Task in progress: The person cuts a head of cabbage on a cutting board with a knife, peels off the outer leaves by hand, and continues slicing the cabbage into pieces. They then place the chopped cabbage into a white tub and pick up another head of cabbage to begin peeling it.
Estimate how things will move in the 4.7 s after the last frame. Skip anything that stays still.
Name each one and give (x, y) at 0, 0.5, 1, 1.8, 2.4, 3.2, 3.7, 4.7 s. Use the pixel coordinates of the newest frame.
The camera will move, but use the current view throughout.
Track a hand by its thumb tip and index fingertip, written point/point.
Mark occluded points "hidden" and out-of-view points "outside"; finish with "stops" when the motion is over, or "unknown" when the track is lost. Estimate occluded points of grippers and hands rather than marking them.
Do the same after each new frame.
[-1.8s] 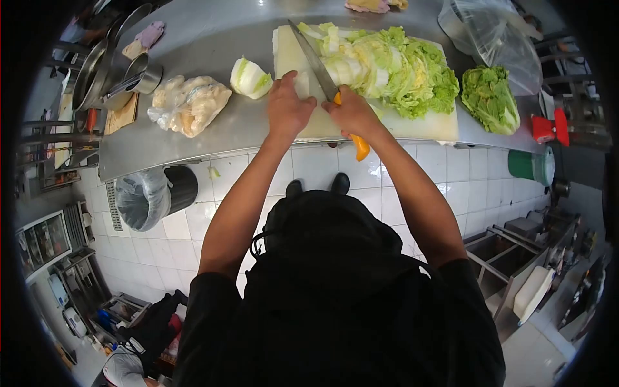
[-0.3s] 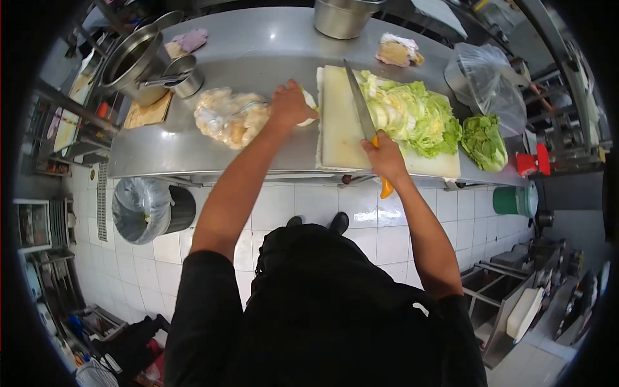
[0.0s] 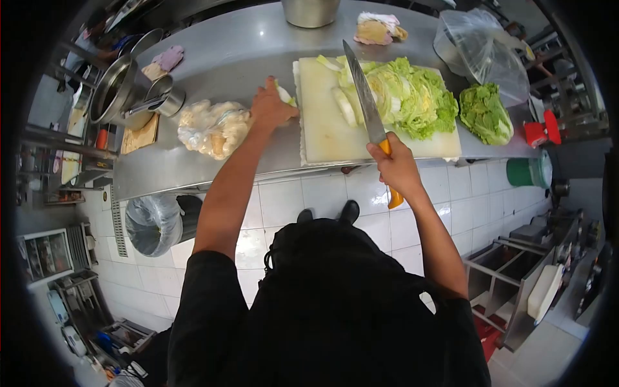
large knife with orange handle: (374, 124) (363, 140) (371, 123) (354, 127) (349, 124) (349, 119) (350, 121) (340, 128)
pale stem-end piece of cabbage: (284, 97) (327, 125) (339, 116) (332, 118) (331, 116) (330, 115) (321, 119) (319, 116)
left hand: (296, 112)/(271, 77) (324, 143)/(322, 91) (330, 135)/(323, 102) (333, 125)/(329, 108) (333, 125)/(331, 107) (333, 123)/(329, 107) (317, 124)/(312, 109) (327, 121)/(322, 109)
right hand: (371, 145)/(381, 152) (371, 157)/(378, 157) (372, 143)/(380, 145) (355, 142)/(363, 147) (351, 139)/(359, 145) (351, 134)/(360, 135) (352, 137)/(361, 136) (344, 149)/(352, 146)

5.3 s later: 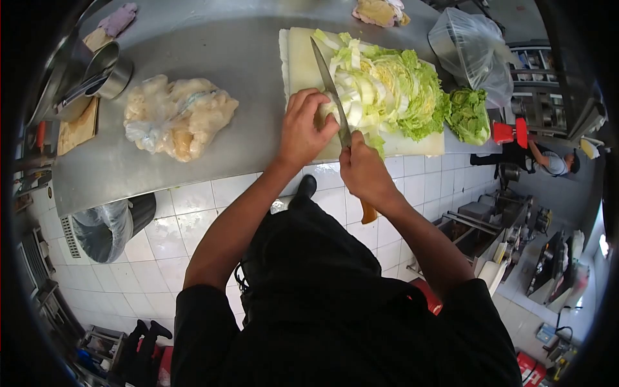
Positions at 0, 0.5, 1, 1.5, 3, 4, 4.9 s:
large knife with orange handle: (343, 128) (339, 122) (338, 116) (249, 98) hidden hidden (234, 88)
pale stem-end piece of cabbage: (324, 112) (326, 108) (286, 129) (164, 234) hidden hidden hidden
white tub with blue handles: hidden hidden hidden hidden (503, 302) (496, 285) (503, 261)
left hand: (329, 116)/(325, 101) (331, 115)/(323, 95) (274, 133)/(277, 117) (158, 245)/(157, 225) (392, 178)/(386, 174) (475, 234)/(474, 227) (472, 260)/(457, 252)
right hand: (344, 153)/(350, 148) (350, 147)/(351, 145) (344, 138)/(347, 131) (253, 136)/(262, 110) (453, 285)/(449, 283) (487, 280)/(485, 282) (469, 250)/(466, 246)

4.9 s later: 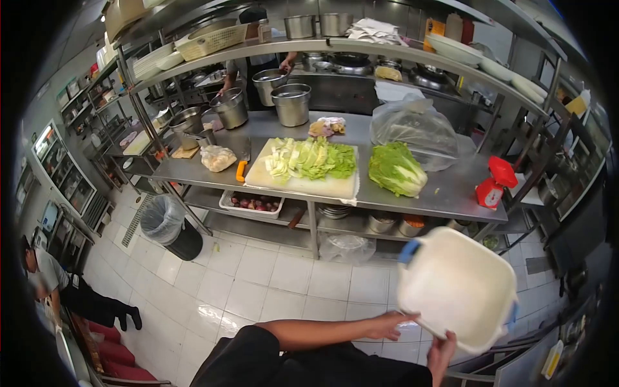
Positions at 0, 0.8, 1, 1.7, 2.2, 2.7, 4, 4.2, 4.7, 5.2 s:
pile of chopped cabbage: (309, 159) (309, 159) (309, 162) (302, 184) (299, 177) (293, 212) (292, 251) (292, 253) (292, 252) (287, 251)
white tub with blue handles: (457, 288) (305, 208) (315, 225) (312, 221) (301, 221) (295, 221) (285, 221) (287, 223) (285, 221) (278, 219)
left hand: (414, 314)/(407, 318) (284, 273)/(286, 273) (290, 269)/(292, 269) (290, 269)/(294, 269) (278, 265)/(279, 265) (270, 265)/(273, 265) (259, 260)/(263, 261) stops
right hand: (449, 333)/(447, 329) (339, 197)/(343, 204) (330, 147)/(345, 147) (315, 205)/(322, 195) (299, 147)/(311, 141) (303, 183)/(308, 173) (277, 192)/(280, 186) (287, 151)/(290, 143) (291, 191)/(289, 184) (278, 154)/(281, 151)

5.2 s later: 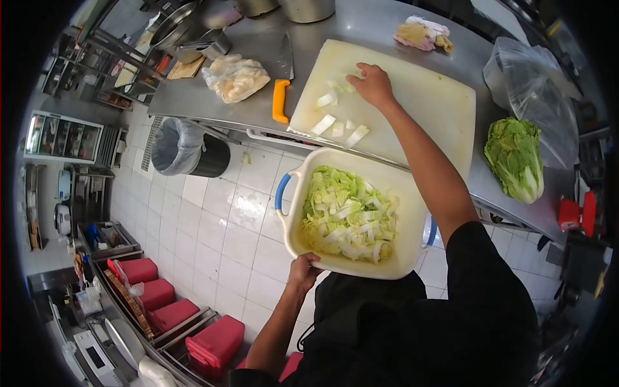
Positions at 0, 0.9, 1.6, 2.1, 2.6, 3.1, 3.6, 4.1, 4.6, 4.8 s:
pile of chopped cabbage: (349, 215) (336, 222) (348, 224) (332, 237) (354, 249) (430, 225) (482, 141) (539, 267) (556, 291) (560, 285)
white tub with blue handles: (355, 213) (346, 217) (354, 213) (330, 230) (354, 242) (430, 217) (491, 131) (542, 267) (558, 294) (561, 289)
left hand: (315, 256)/(319, 253) (311, 252)/(315, 251) (306, 253)/(311, 245) (283, 277)/(287, 261) (290, 289)/(294, 269) (308, 258)/(311, 238) (422, 191)/(414, 179) (513, 240)/(511, 224) (561, 261)/(558, 259) (566, 263)/(561, 261)
right hand: (351, 77)/(356, 71) (227, 90)/(238, 89) (374, 215)/(375, 204) (390, 256)/(387, 253) (401, 284)/(405, 271) (472, 284)/(469, 266) (529, 257)/(522, 244) (528, 316)/(527, 312) (529, 347)/(529, 349) (534, 346)/(536, 347)

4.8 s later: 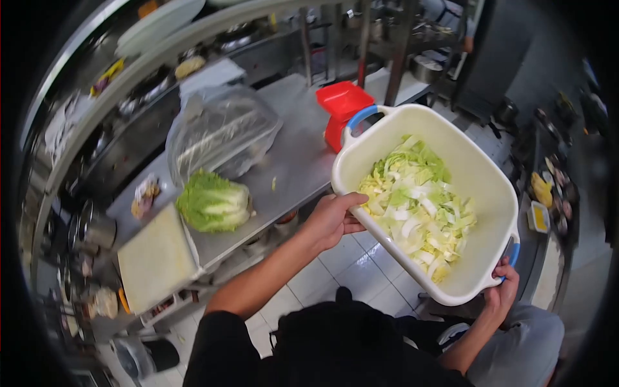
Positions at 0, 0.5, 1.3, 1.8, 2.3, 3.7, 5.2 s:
pile of chopped cabbage: (416, 206) (311, 215) hidden hidden hidden (90, 340) hidden
white tub with blue handles: (427, 203) (278, 223) hidden hidden hidden (81, 337) (77, 323)
left hand: (362, 197)/(366, 198) (249, 230)/(261, 226) unknown
right hand: (497, 269)/(503, 263) (447, 245)/(451, 231) (494, 364)/(476, 294) (69, 343)/(60, 328) unknown

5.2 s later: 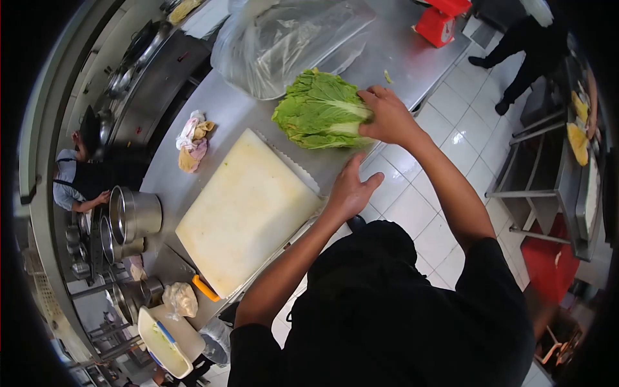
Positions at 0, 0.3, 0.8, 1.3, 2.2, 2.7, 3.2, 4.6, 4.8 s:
whole head of napa cabbage: (322, 111) (322, 117) (330, 112) (330, 106) (338, 105) (331, 108) (322, 122) (314, 136) (317, 137)
bunch of green outer cabbage leaves: hidden (341, 77) (434, 121) (434, 101) (348, 102) (421, 89) (369, 84) (410, 126) (381, 113)
left hand: (381, 177)/(360, 154) (384, 171)/(370, 136) (376, 159)/(374, 124) (380, 151)/(371, 121) (366, 156)/(357, 131) (378, 110)/(337, 108) (364, 110)/(321, 108) (353, 131)/(320, 130) (367, 140)/(324, 130)
right hand: (364, 123)/(362, 94) (370, 102)/(374, 84) (414, 124)/(418, 130) (417, 116)/(416, 117) (364, 119)/(370, 100) (398, 111)/(396, 103) (377, 108)/(375, 108) (403, 153)/(399, 146) (391, 137)/(382, 125)

